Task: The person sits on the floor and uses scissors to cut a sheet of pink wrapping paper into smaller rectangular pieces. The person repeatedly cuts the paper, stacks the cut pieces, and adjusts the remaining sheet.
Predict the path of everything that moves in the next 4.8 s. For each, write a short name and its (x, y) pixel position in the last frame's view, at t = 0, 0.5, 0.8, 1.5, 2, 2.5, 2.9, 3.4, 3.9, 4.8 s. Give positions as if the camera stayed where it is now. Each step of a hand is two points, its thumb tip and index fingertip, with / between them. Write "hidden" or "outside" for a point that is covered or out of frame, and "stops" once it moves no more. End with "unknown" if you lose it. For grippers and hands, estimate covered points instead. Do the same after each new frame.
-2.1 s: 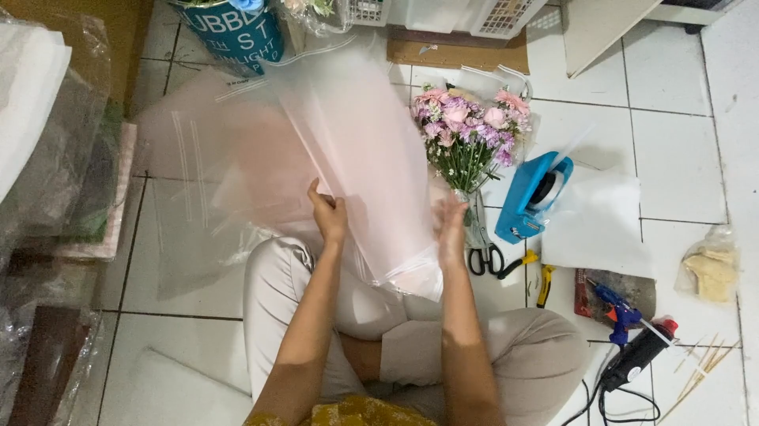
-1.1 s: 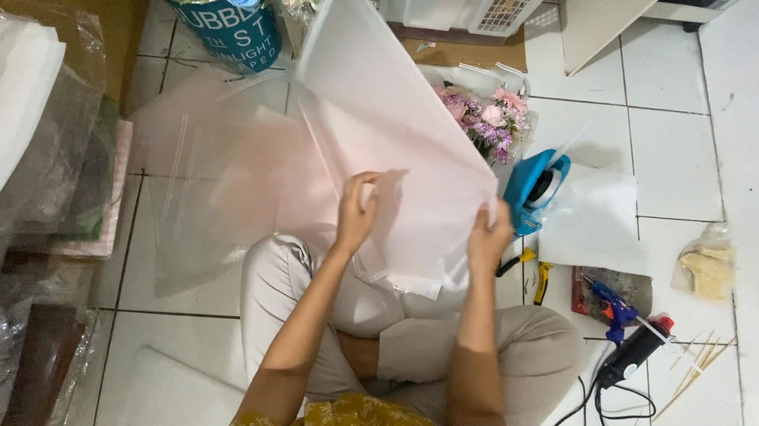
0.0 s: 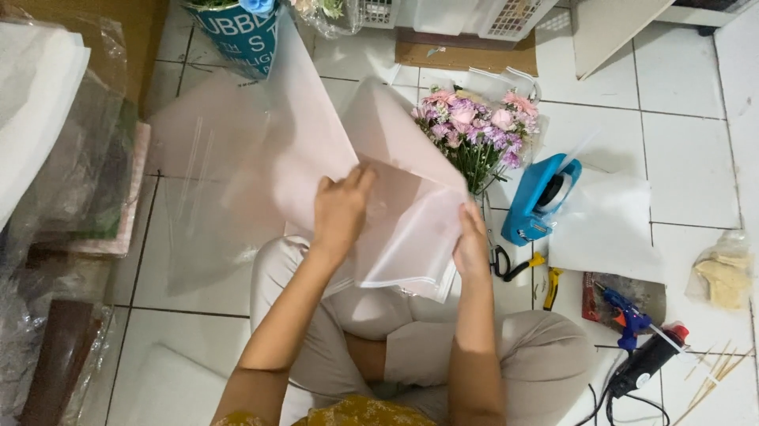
translucent pink wrapping sheet: (370, 183) (374, 199) (371, 175) (369, 182) (368, 165) (365, 173) (369, 164) (358, 162) (349, 161) (351, 157)
left hand: (353, 189)/(373, 174) (332, 193)/(344, 184) (325, 180)/(323, 173) (330, 194)/(315, 167) (354, 230)/(344, 205) (318, 184)/(306, 188) (339, 195)/(310, 181) (327, 206)/(310, 200) (318, 218)/(314, 174) (401, 264)/(398, 215)
right hand: (463, 201)/(462, 193) (453, 219)/(448, 214) (420, 225)/(432, 206) (427, 224)/(443, 189) (423, 223)/(417, 195) (429, 217)/(433, 186) (424, 219)/(434, 183) (413, 212)/(429, 187) (407, 227)/(415, 199) (440, 221)/(439, 208)

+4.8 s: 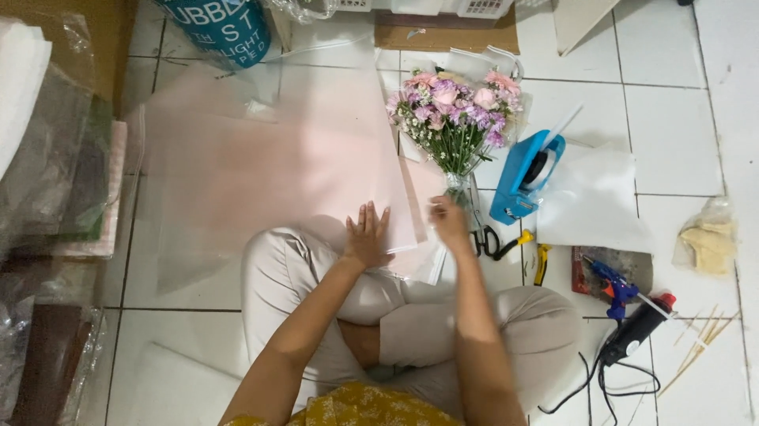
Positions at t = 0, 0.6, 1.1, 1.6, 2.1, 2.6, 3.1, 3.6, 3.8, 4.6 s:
black-handled scissors: (479, 225) (482, 229) (497, 227) (498, 239) (426, 274) (427, 269) (422, 270) (418, 267) (415, 267) (414, 259)
left hand: (394, 260)/(388, 211) (392, 260)/(387, 219) (393, 251)/(388, 213) (410, 228)/(406, 197) (404, 235)/(398, 201) (385, 208)/(375, 187) (383, 209)/(375, 186) (396, 230)/(386, 189) (389, 220)/(385, 191) (379, 206)/(373, 187)
right hand: (431, 215)/(429, 202) (485, 247)/(498, 229) (494, 254)/(505, 249) (498, 257)/(497, 261) (432, 273)/(409, 304) (431, 270)/(405, 299) (426, 271)/(404, 299) (422, 270)/(402, 297) (416, 271)/(396, 295) (417, 265)/(393, 282)

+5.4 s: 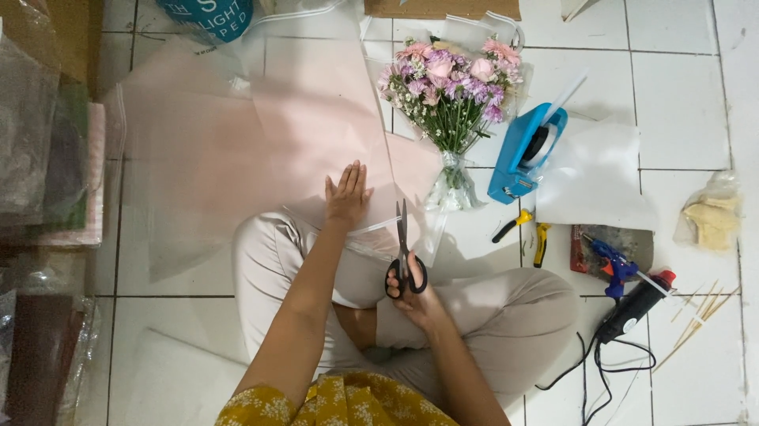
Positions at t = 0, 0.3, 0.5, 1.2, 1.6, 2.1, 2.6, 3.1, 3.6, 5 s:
black-handled scissors: (403, 251) (400, 256) (400, 256) (405, 249) (404, 239) (400, 234) (396, 234) (392, 234) (392, 233) (392, 223)
right hand: (412, 250)/(387, 274) (408, 253)/(387, 278) (406, 254)/(387, 278) (411, 247)/(393, 272) (409, 235)/(394, 262) (405, 230)/(389, 258) (400, 229)/(385, 256) (398, 233)/(383, 258) (394, 234)/(382, 258) (394, 221)/(382, 246)

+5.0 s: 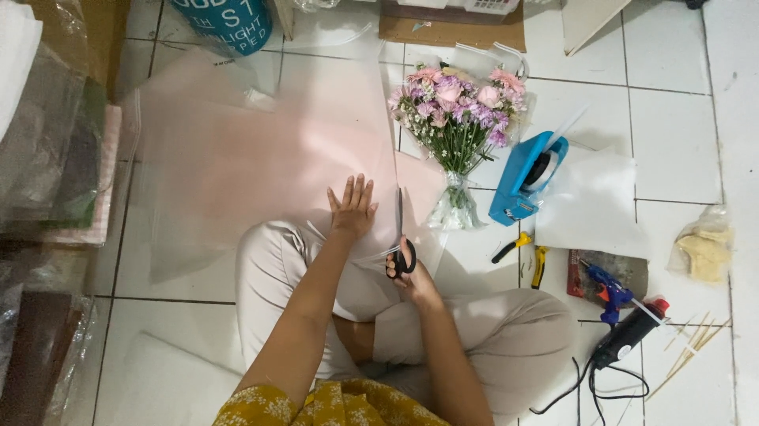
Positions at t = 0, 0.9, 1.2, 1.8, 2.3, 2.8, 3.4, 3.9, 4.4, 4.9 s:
black-handled scissors: (400, 235) (401, 241) (401, 240) (396, 246) (397, 243) (400, 237) (401, 232) (399, 228) (398, 225) (396, 221)
left hand: (376, 203)/(371, 183) (391, 192)/(400, 172) (392, 182)/(400, 175) (391, 186)/(390, 158) (385, 180)/(389, 161) (385, 182)/(383, 163) stops
right hand: (402, 234)/(389, 258) (400, 240)/(387, 264) (399, 240)/(387, 263) (394, 247)/(383, 269) (400, 245)/(385, 267) (402, 238)/(388, 261) (403, 232)/(393, 256) (402, 228)/(390, 251) (401, 224)/(388, 246) (398, 220)/(387, 242)

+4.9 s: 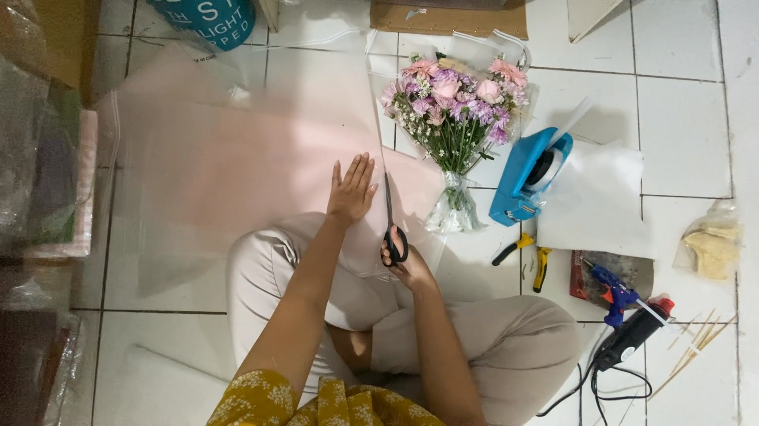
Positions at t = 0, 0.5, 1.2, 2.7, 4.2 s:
black-handled scissors: (390, 224) (391, 219) (391, 216) (392, 219) (391, 202)
right hand: (392, 223)/(381, 246) (391, 219)/(379, 240) (389, 215)/(377, 236) (391, 221)/(379, 241) (389, 203)/(381, 224)

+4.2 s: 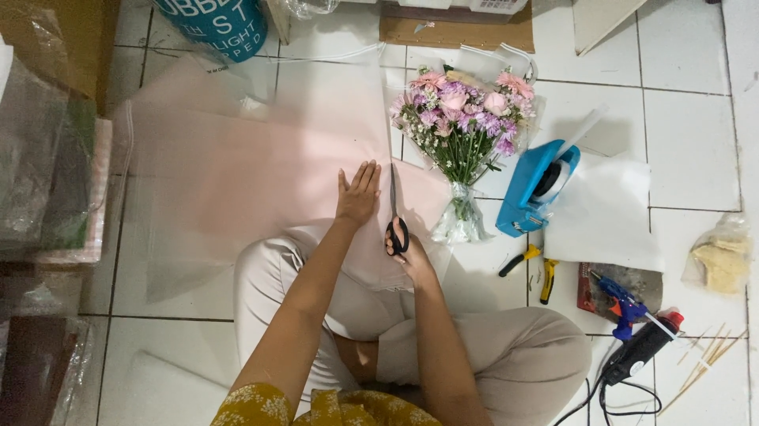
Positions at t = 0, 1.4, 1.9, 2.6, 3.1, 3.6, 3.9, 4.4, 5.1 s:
translucent pink wrapping sheet: (332, 156) (334, 157) (333, 158) (334, 160) (328, 167) (319, 206) (324, 203) stops
black-handled scissors: (395, 214) (412, 218) (415, 212) stops
left hand: (379, 191)/(380, 166) (380, 191)/(380, 167) (376, 192)/(379, 169) (368, 191)/(379, 174) (363, 182)/(370, 171) (361, 213)/(364, 199) (369, 201)/(370, 179) (374, 198)/(379, 172) (376, 204)/(378, 194)
right hand: (393, 214)/(384, 235) (404, 241)/(416, 233) (389, 256)/(391, 268) (378, 259)/(388, 260) (373, 265)/(388, 258) (384, 295)/(384, 282) (385, 299)/(384, 284) (389, 261)/(397, 250) (398, 262)/(395, 260)

